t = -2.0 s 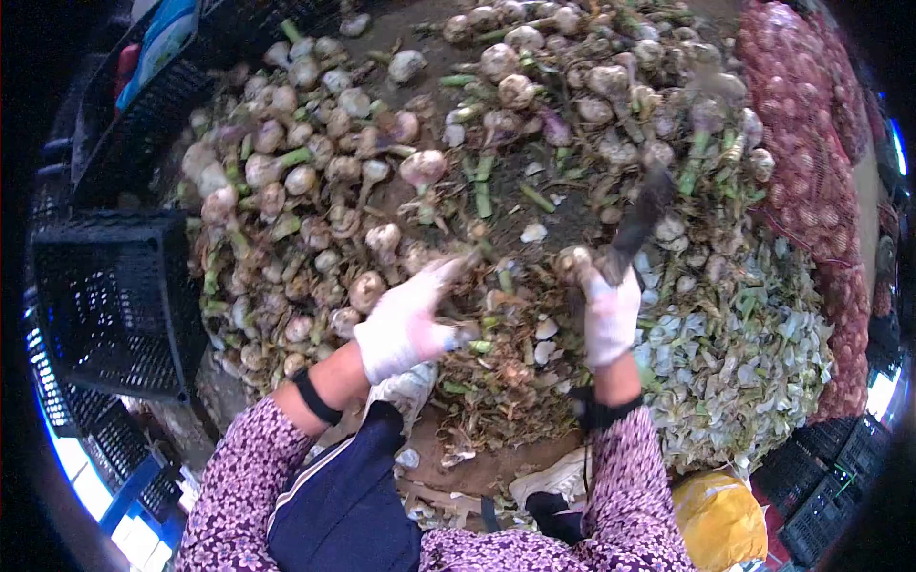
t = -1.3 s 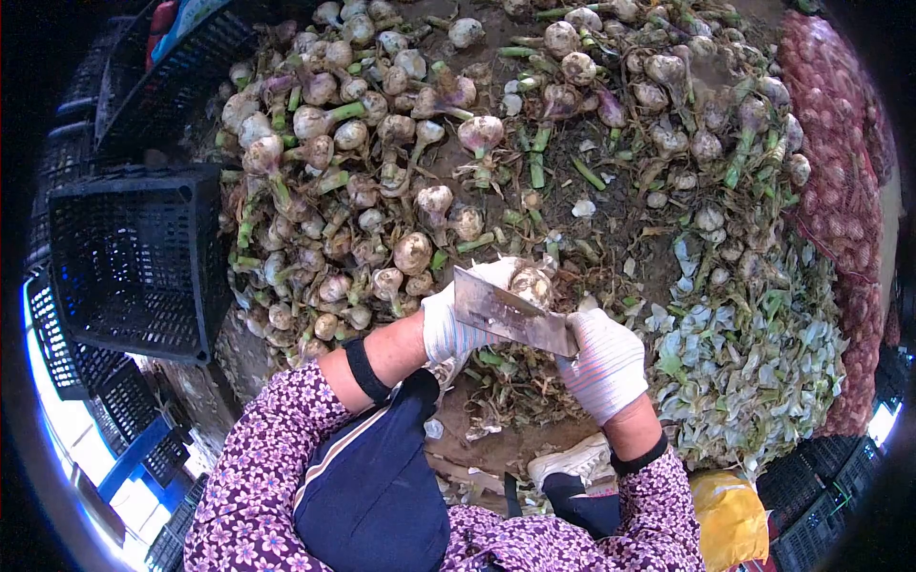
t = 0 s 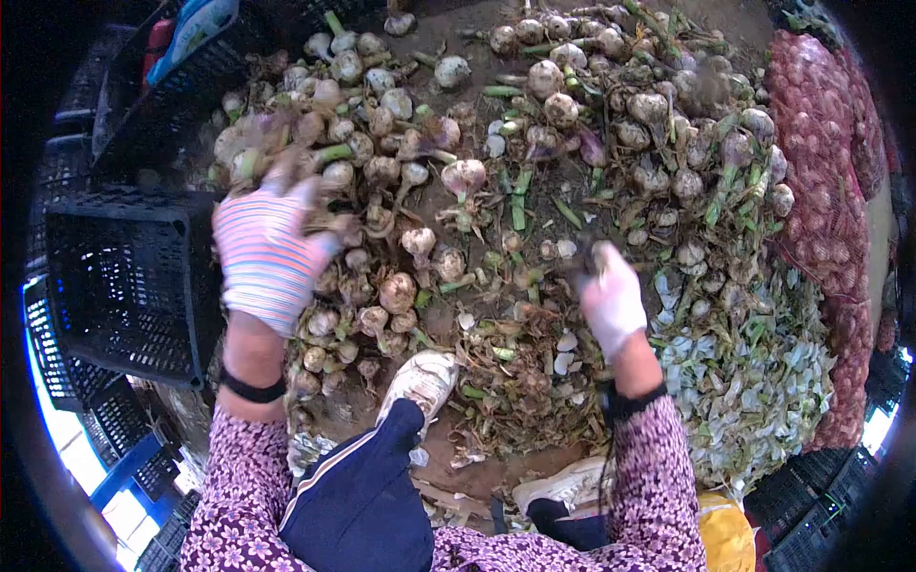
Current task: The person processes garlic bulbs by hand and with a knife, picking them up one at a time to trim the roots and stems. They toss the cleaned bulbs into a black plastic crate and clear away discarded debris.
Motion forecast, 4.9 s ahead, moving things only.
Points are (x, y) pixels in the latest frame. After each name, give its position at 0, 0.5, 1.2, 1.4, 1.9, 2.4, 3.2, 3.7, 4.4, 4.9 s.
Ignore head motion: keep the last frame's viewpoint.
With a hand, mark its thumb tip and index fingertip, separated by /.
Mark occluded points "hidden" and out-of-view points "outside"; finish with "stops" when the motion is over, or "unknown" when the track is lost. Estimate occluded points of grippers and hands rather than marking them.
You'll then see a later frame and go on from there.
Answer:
cleaver knife: (587, 262) (560, 189) (478, 337) (485, 339) (570, 341) (603, 249) (522, 305) (483, 353) (541, 326) (560, 122)
garlic bulb: (541, 142) (520, 200) (493, 311) (488, 317) (502, 327) (321, 183) hidden hidden hidden hidden
garlic bulb: (561, 109) (561, 109) (561, 109) (561, 109) (561, 109) (561, 109) (488, 309) (496, 324) (478, 308) hidden
garlic bulb: hidden hidden hidden hidden hidden hidden (586, 169) (586, 169) (586, 169) (536, 240)
left hand: (329, 212)/(318, 174) (482, 260)/(484, 235) (475, 297)/(502, 293) (495, 356)/(506, 327) (483, 374)/(518, 347) (346, 240)/(347, 187) (496, 353)/(495, 300) (490, 374)/(502, 336) (490, 348)/(505, 335) (425, 262)/(420, 229)
right hand: (568, 269)/(580, 259) (517, 243)/(535, 234) (528, 368)/(530, 352) (523, 360)/(525, 346) (563, 349)/(568, 340) (587, 263)/(592, 247) (516, 345)/(528, 334) (522, 379)/(525, 362) (559, 358)/(559, 343) (548, 167)/(563, 156)

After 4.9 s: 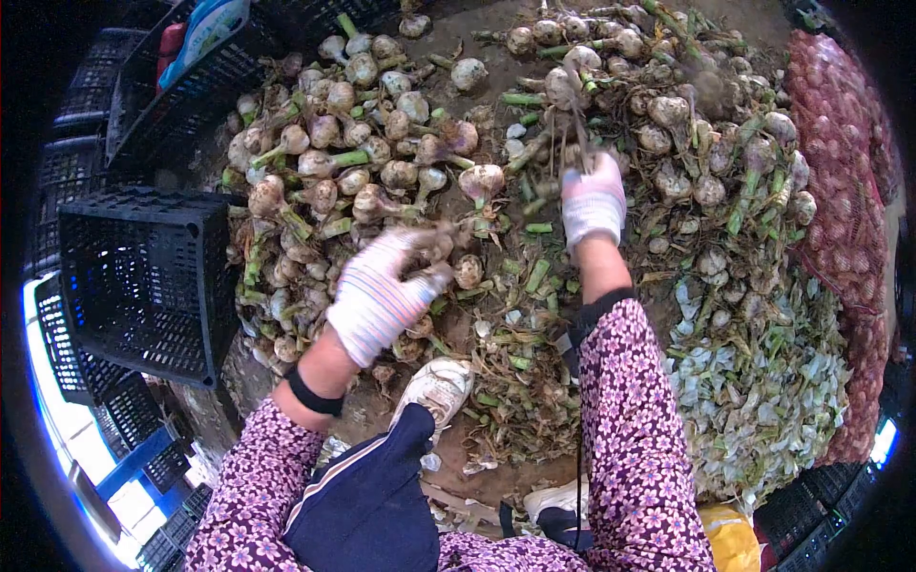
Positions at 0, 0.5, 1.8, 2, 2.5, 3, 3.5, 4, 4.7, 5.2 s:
cleaver knife: (580, 126) (469, 381) (607, 366) (541, 339) (566, 149) (537, 313) (492, 348) (576, 296) (563, 88) (623, 252)
garlic bulb: (555, 248) (498, 322) (511, 349) (518, 351) hidden hidden hidden hidden hidden hidden
garlic bulb: hidden (555, 194) (555, 194) (555, 194) (551, 187) (498, 314) (496, 325) (514, 329) hidden hidden
garlic bulb: (563, 86) (563, 86) (563, 86) (563, 86) (563, 86) (563, 86) (563, 86) (563, 86) (553, 97) (496, 207)
left hand: (440, 270)/(436, 236) (492, 349)/(515, 322) (490, 403)/(523, 374) (501, 397)/(497, 392) (388, 247)/(364, 179) (520, 356)/(517, 303) (504, 376)/(517, 328) (495, 390)/(538, 360) (426, 238)/(416, 181) (492, 245)/(524, 200)
right hand: (568, 173)/(583, 161) (473, 399)/(485, 386) (601, 371)/(607, 361) (569, 379)/(574, 366) (544, 187)/(569, 182) (539, 351)/(551, 334) (533, 372)/(530, 349) (568, 354)/(579, 343) (545, 141)/(569, 136) (574, 300)/(585, 293)

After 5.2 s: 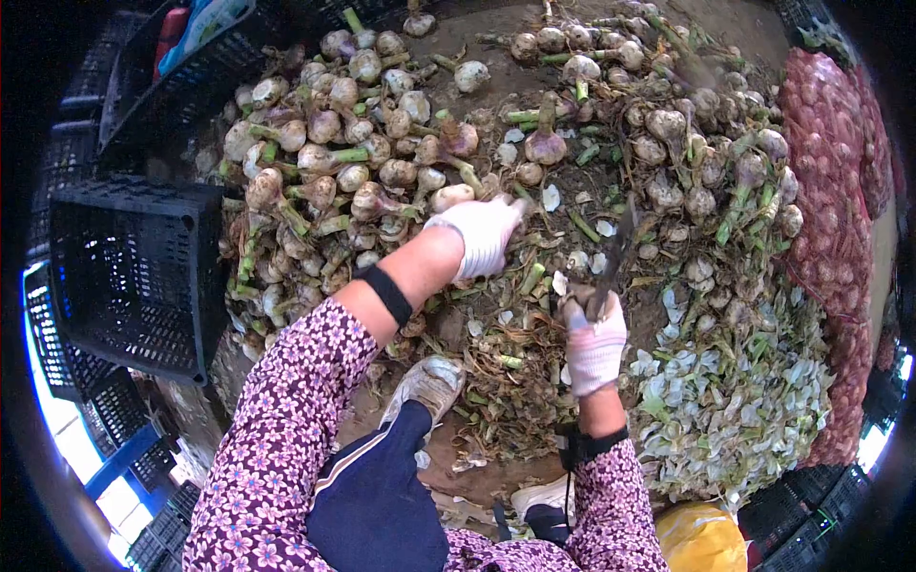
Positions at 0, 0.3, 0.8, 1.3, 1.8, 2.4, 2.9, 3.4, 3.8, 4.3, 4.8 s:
cleaver knife: (615, 257) (529, 300) (490, 331) (608, 319) (542, 309) (489, 180) (507, 130) (542, 234) (524, 309) (484, 354) (617, 368)
garlic bulb: (497, 210) (518, 251) (512, 298) (514, 365) (431, 277) hidden hidden hidden hidden hidden hidden
small garlic bulb: (528, 173) (528, 173) (528, 173) (528, 173) (528, 173) (473, 218) outside hidden hidden hidden hidden
purplish garlic bulb: (544, 146) (544, 146) (544, 146) (544, 146) (544, 146) (544, 146) (519, 226) (493, 304) (487, 302) (501, 318) (526, 365)
left hand: (489, 247)/(521, 204) (513, 310)/(525, 230) (519, 352)/(521, 288) (516, 407)/(532, 345) (432, 308)/(455, 288) (435, 217)/(465, 213) unknown
right hand: (567, 303)/(577, 296) (544, 338)/(556, 322) (544, 362)/(551, 343) (608, 346)/(609, 332) (574, 350)/(574, 338) (491, 231)/(508, 216) (548, 159)/(550, 150) (534, 272)/(495, 279) (539, 339)/(547, 327) (538, 377)/(541, 360) (597, 377)/(604, 359)

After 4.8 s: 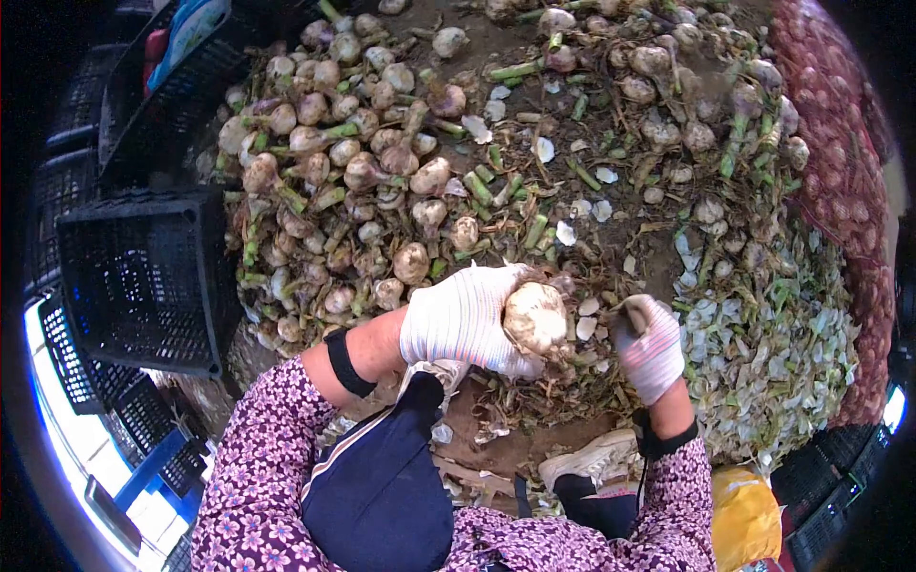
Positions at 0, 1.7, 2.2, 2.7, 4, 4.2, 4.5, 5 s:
cleaver knife: (631, 315) (740, 159) (530, 313) (512, 320) (540, 324) (629, 294) (566, 297) (787, 179)
purplish garlic bulb: (534, 317) (364, 132) stops
garlic bulb: (746, 100) (696, 128) (519, 256) (538, 277) (556, 300) (543, 354) (544, 325) hidden
left hand: (536, 379)/(544, 300) (532, 225)/(528, 194) (536, 310)/(549, 259) (530, 277)/(558, 274) (553, 358)/(565, 312) (541, 391)/(553, 340) (530, 364)/(531, 354) (324, 183)/(309, 126)
right hand: (610, 325)/(617, 306) (676, 201)/(688, 188) (562, 336)/(565, 322) (568, 347)/(570, 327) (580, 348)/(582, 331) (638, 342)/(641, 324) (598, 341)/(599, 330) (762, 176)/(773, 179)

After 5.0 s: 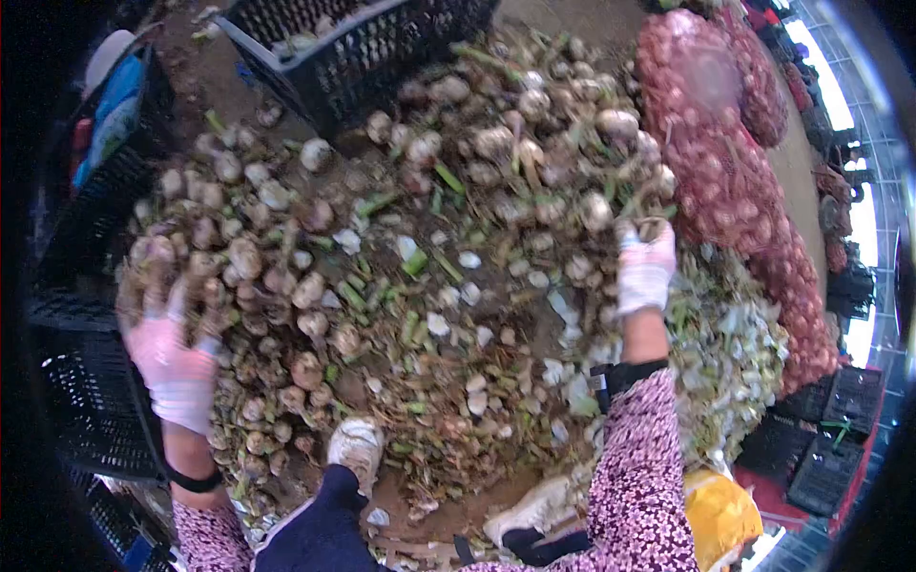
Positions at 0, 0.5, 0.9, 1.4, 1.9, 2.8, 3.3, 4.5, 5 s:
cleaver knife: (647, 217) (510, 304) (389, 394) (376, 393) (408, 403) (476, 337) (484, 282) (506, 349) (477, 368)
garlic bulb: (595, 212) (486, 278) (357, 351) (379, 366) (389, 383) (271, 336) hidden hidden hidden
garlic bulb: hidden hidden (532, 297) (532, 297) (532, 297) (532, 297) (429, 336) (398, 421) (270, 334)
left hand: (216, 318)/(197, 270) (397, 367)/(396, 324) (368, 381)/(382, 359) (377, 382)/(384, 351) (408, 429)/(411, 392) (287, 384)/(296, 339) (390, 393)/(364, 316) (408, 454)/(407, 405) (291, 372)/(303, 343)
right hand: (618, 224)/(633, 222) (487, 349)/(494, 334) (403, 413)/(407, 398) (434, 409)/(429, 393) (431, 411)/(435, 398) (499, 374)/(501, 356) (432, 335)/(444, 331) (518, 384)/(519, 369) (481, 385)/(480, 369)

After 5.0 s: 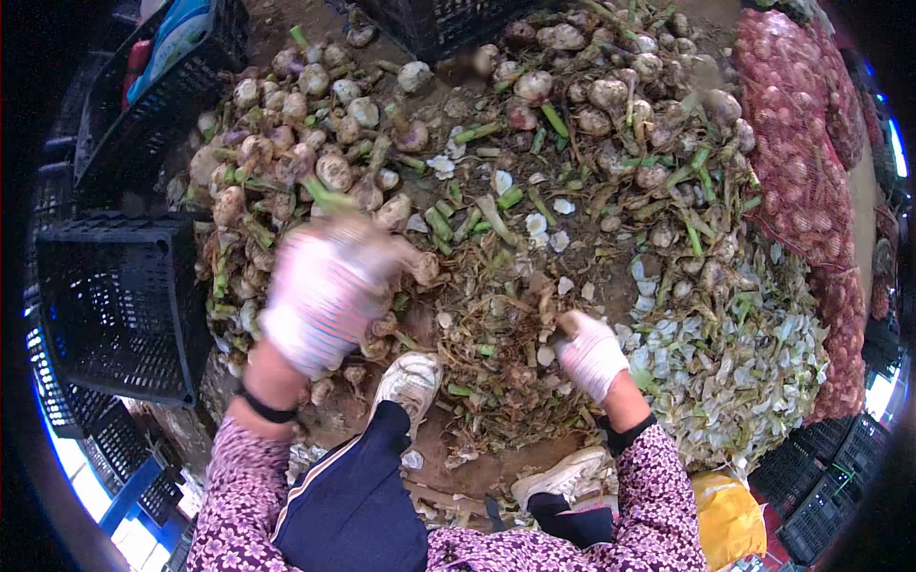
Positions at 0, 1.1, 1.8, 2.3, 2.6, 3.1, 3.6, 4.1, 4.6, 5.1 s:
cleaver knife: (558, 317) (459, 334) (567, 316) (550, 312) (681, 198) (498, 331) (465, 344) (585, 306) (475, 372) (581, 364)
garlic bulb: hidden (474, 303) (492, 369) (427, 296) hidden hidden hidden hidden hidden hidden
garlic bulb: hidden hidden hidden hidden hidden (482, 296) (476, 319) (484, 368) (490, 340) (490, 376)
left hand: (373, 292)/(396, 260) (474, 327)/(489, 306) (486, 410)/(510, 345) (411, 316)/(434, 303) (324, 246)/(296, 199) (484, 305)/(500, 292) (469, 331)/(483, 307) (490, 411)/(497, 350) (490, 383)/(503, 346) (477, 411)/(500, 381)
right hand: (559, 336)/(560, 319) (513, 359)/(517, 347) (583, 350)/(584, 334) (583, 341)/(587, 333) (671, 244)/(688, 237) (481, 372)/(493, 360) (518, 374)/(517, 357) (598, 347)/(598, 327) (528, 391)/(530, 374) (568, 373)/(574, 356)

